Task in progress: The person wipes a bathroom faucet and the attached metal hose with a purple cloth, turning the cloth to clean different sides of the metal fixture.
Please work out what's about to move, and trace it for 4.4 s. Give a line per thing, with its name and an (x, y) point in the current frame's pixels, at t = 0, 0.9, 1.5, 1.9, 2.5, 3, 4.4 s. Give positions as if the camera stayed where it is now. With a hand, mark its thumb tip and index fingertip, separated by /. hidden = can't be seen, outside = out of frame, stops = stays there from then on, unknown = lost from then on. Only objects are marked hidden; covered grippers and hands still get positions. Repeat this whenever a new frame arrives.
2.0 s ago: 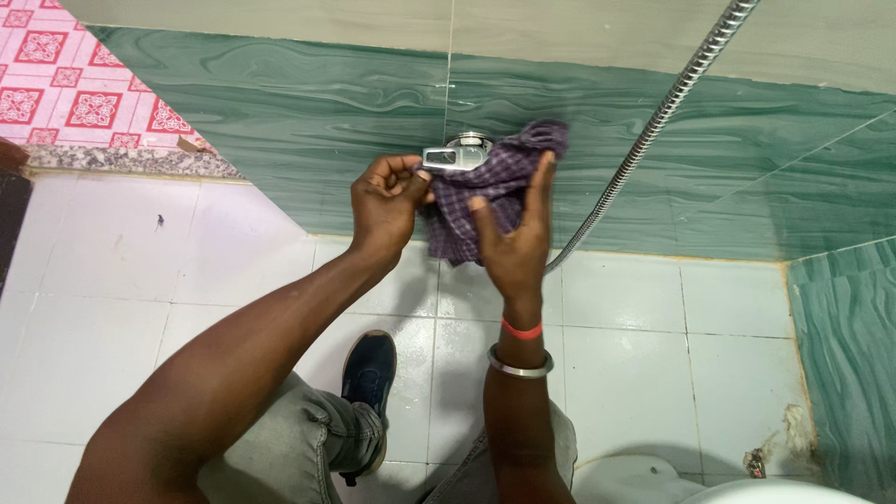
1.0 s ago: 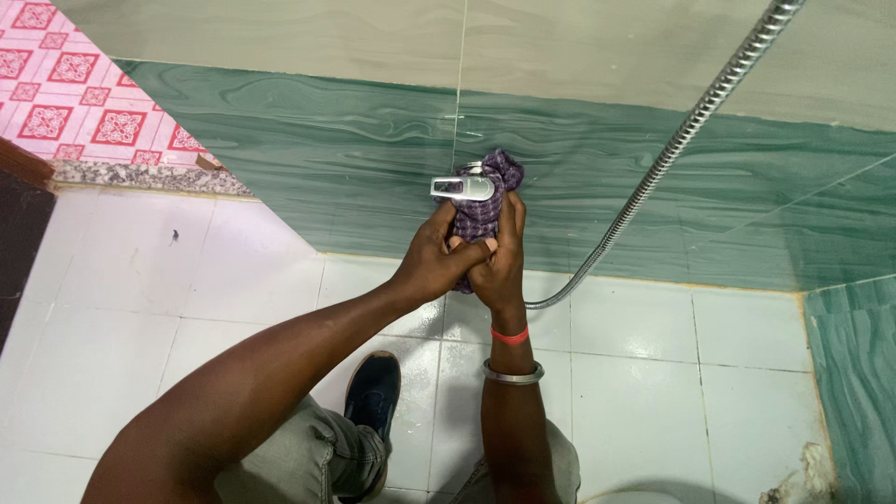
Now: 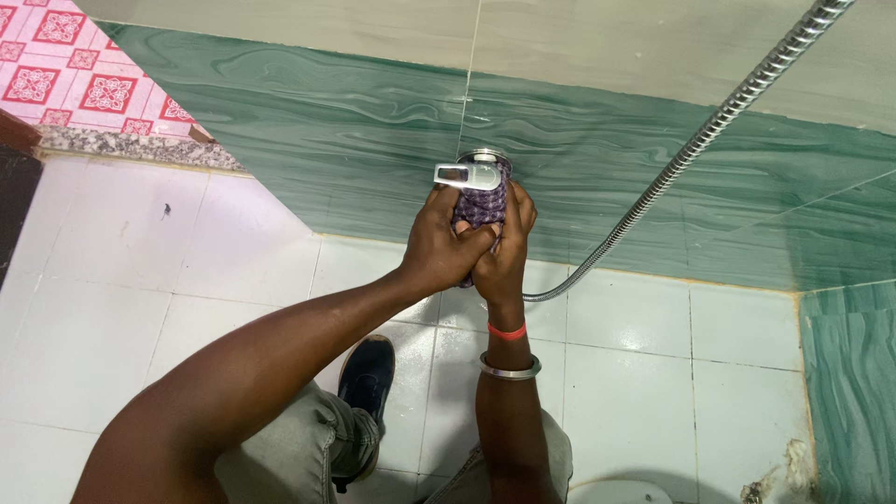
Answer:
left hand: (491, 233)/(480, 196) (474, 245)/(468, 250) (481, 230)/(484, 216) (484, 238)/(478, 209) (477, 233)/(481, 218) (484, 233)/(481, 205) (481, 228)/(480, 226)
right hand: (457, 221)/(495, 178) (466, 236)/(483, 210) (464, 225)/(483, 198) (464, 240)/(492, 184) (464, 225)/(491, 197) (466, 240)/(491, 187) (471, 232)/(501, 202)

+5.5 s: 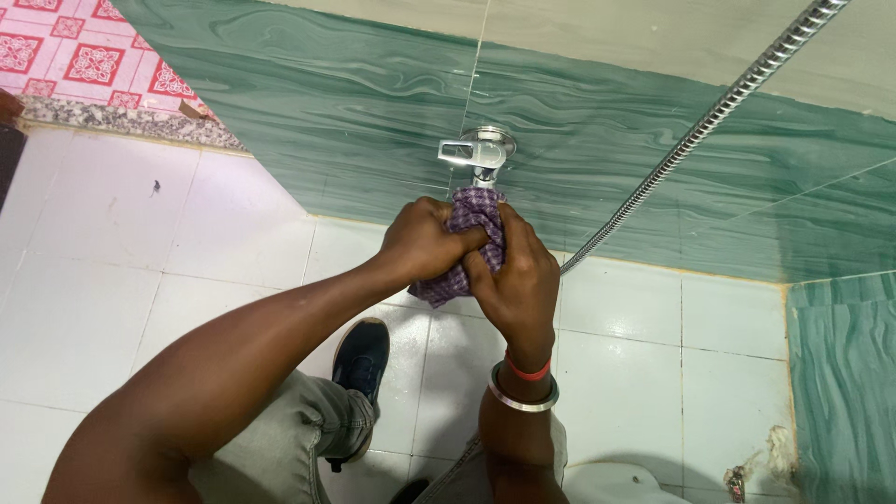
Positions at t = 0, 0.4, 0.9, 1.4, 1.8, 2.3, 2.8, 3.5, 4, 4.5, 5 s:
purple checked cloth: (472, 231) (474, 233) (485, 235) (487, 209) (483, 215) (490, 256) (611, 254) (579, 260) (587, 254) (579, 256) (563, 260)
chrome faucet lever handle: (470, 153) (470, 153) (476, 151) (483, 159) (491, 162) (481, 163) (484, 172) (507, 171) (489, 169) (488, 173) (480, 155)
left hand: (481, 237)/(461, 251) (462, 188)/(427, 137) (481, 206)/(448, 141) (504, 238)/(475, 183) (495, 241)/(490, 187) (462, 189)/(461, 179) (473, 205)/(471, 195) (506, 207)/(530, 182) (491, 207)/(478, 207) (485, 211)/(476, 201) (455, 165)/(436, 177)
right hand: (472, 250)/(502, 202) (483, 248)/(492, 218) (484, 243)/(518, 179) (454, 220)/(512, 148) (459, 220)/(517, 155) (519, 263)/(520, 228) (648, 266)/(665, 252) (614, 264)/(633, 245) (625, 261)/(646, 241) (615, 258)/(635, 241) (592, 270)/(611, 236)

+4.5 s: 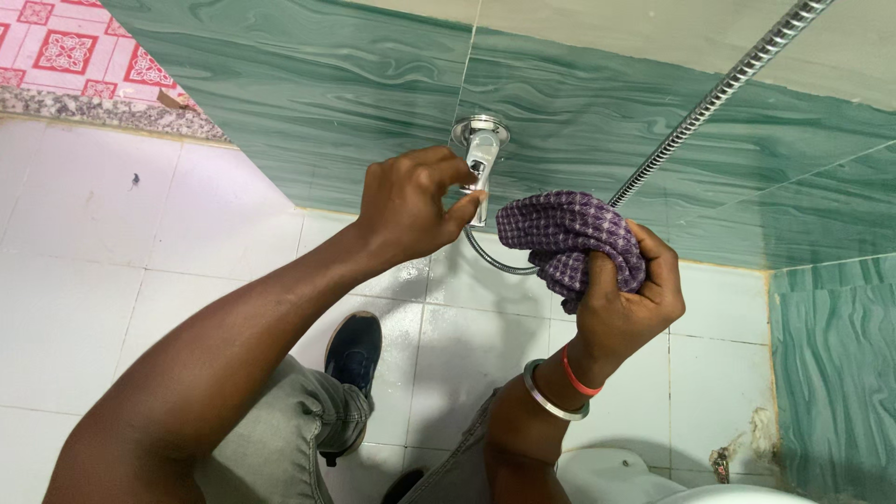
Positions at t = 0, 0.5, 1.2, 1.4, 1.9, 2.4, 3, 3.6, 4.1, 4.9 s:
purple checked cloth: (571, 241) (555, 245) (496, 227) (511, 179) (451, 144) (433, 160) (434, 128) (442, 132) (449, 135) (431, 155)
chrome faucet lever handle: (479, 158) (470, 140) (469, 136) hidden hidden hidden hidden hidden hidden hidden
left hand: (475, 197)/(466, 187) (445, 151)/(425, 163) (451, 229)/(444, 209) (432, 137)/(417, 126) (444, 152)/(432, 130) (448, 122)/(426, 157) (448, 137)/(439, 151) (450, 133)/(439, 141) (457, 128)/(459, 145) (429, 134)/(436, 152)
right hand: (607, 242)/(627, 224) (585, 255)/(603, 220) (514, 256)/(586, 185) (515, 217)/(598, 165) (437, 165)/(479, 112) (421, 157)/(452, 119) (415, 146)/(456, 107) (428, 145)/(466, 111) (440, 127)/(467, 106) (428, 151)/(466, 109)

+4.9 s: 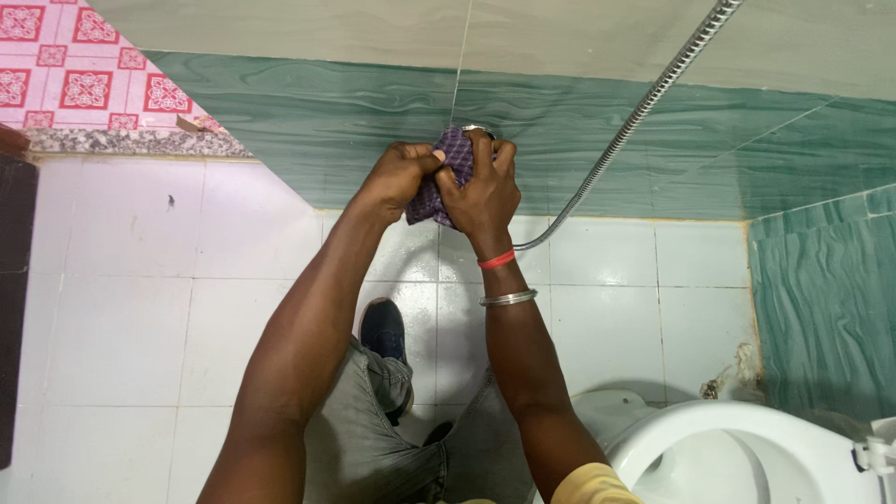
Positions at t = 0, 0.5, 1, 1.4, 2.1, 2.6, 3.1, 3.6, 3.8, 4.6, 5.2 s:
purple checked cloth: (445, 171) (453, 165) (453, 151) (441, 155) (424, 154) (456, 151) (492, 183) (470, 139) (480, 141) (481, 150) (425, 145)
left hand: (441, 153)/(448, 167) (447, 137)/(441, 162) (438, 171)/(436, 136) (436, 151)/(435, 152) (431, 141)/(415, 151) (447, 141)/(423, 148) (446, 143)/(416, 132) (451, 143)/(426, 113) (469, 165)/(431, 128) (474, 158)/(449, 149) (449, 130)/(437, 145)
right hand: (443, 168)/(471, 133) (442, 170)/(466, 132) (444, 167)/(467, 133) (447, 168)/(458, 132) (427, 147)/(441, 149) (414, 162)/(423, 132) (408, 163)/(427, 167) (392, 180)/(418, 130) (390, 168)/(415, 142) (397, 185)/(423, 146) (417, 164)/(428, 144)

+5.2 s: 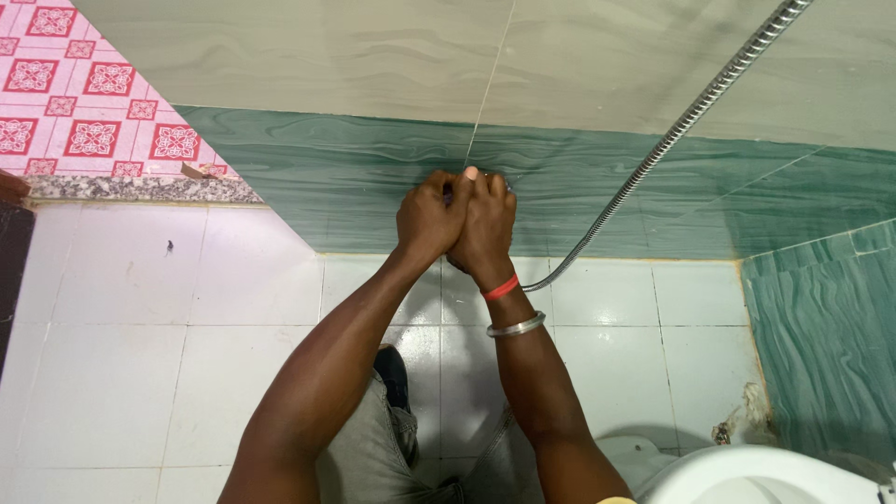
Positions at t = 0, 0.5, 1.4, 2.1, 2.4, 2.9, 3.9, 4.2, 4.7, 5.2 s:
purple checked cloth: (448, 189) (459, 202) (423, 223) (440, 202) (436, 202) (461, 201) (477, 207) (472, 205) (475, 204) (479, 195)
left hand: (473, 175)/(458, 189) (490, 201)/(462, 181) (519, 259)/(464, 178) (525, 276)/(463, 204) (525, 277)/(453, 204) (496, 206)/(456, 175) (460, 182)/(444, 206) (445, 179)/(446, 201) (448, 182)/(439, 204) (469, 189)/(437, 200)
right hand: (440, 207)/(451, 188) (437, 210)/(455, 189) (424, 211)/(452, 181) (423, 213)/(461, 171) (435, 201)/(459, 182) (449, 194)/(464, 183) (457, 215)/(502, 179) (453, 211)/(500, 186) (457, 210)/(495, 177) (452, 208)/(506, 164)

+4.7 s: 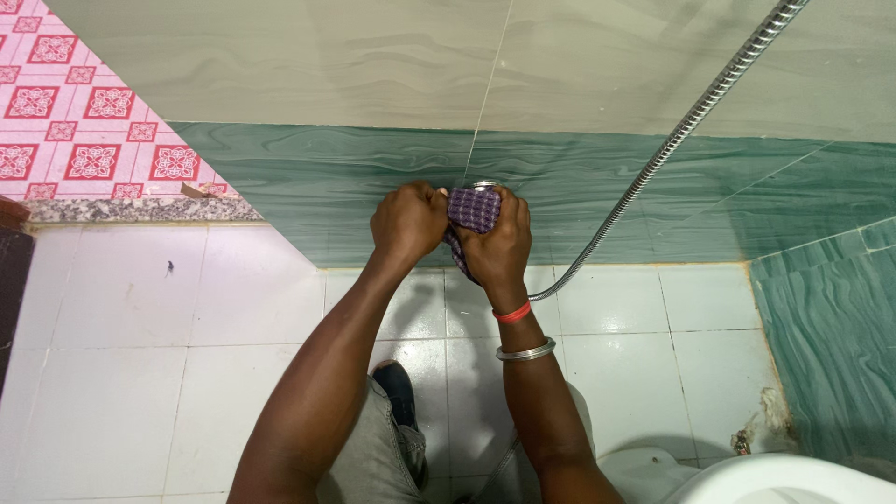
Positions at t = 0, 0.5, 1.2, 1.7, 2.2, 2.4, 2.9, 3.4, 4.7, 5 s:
purple checked cloth: (472, 213) (476, 204) (471, 217) (470, 217) (468, 199) (476, 183) (452, 175) (466, 189) (475, 196) (477, 195)
left hand: (444, 191)/(435, 214) (465, 198)/(434, 210) (476, 196)/(477, 199) (469, 188)/(449, 220) (485, 214)/(444, 198) (511, 209)/(459, 155) (497, 201)/(465, 161) (505, 200)/(476, 189) (491, 203)/(480, 207) (491, 203)/(476, 216)
right hand: (454, 220)/(492, 185) (449, 217)/(503, 171) (454, 237)/(484, 182) (450, 233)/(491, 179) (474, 211)/(489, 189) (466, 205)/(500, 175) (458, 200)/(483, 175) (448, 217)/(494, 181) (468, 209)/(486, 191) (468, 217)/(490, 198)

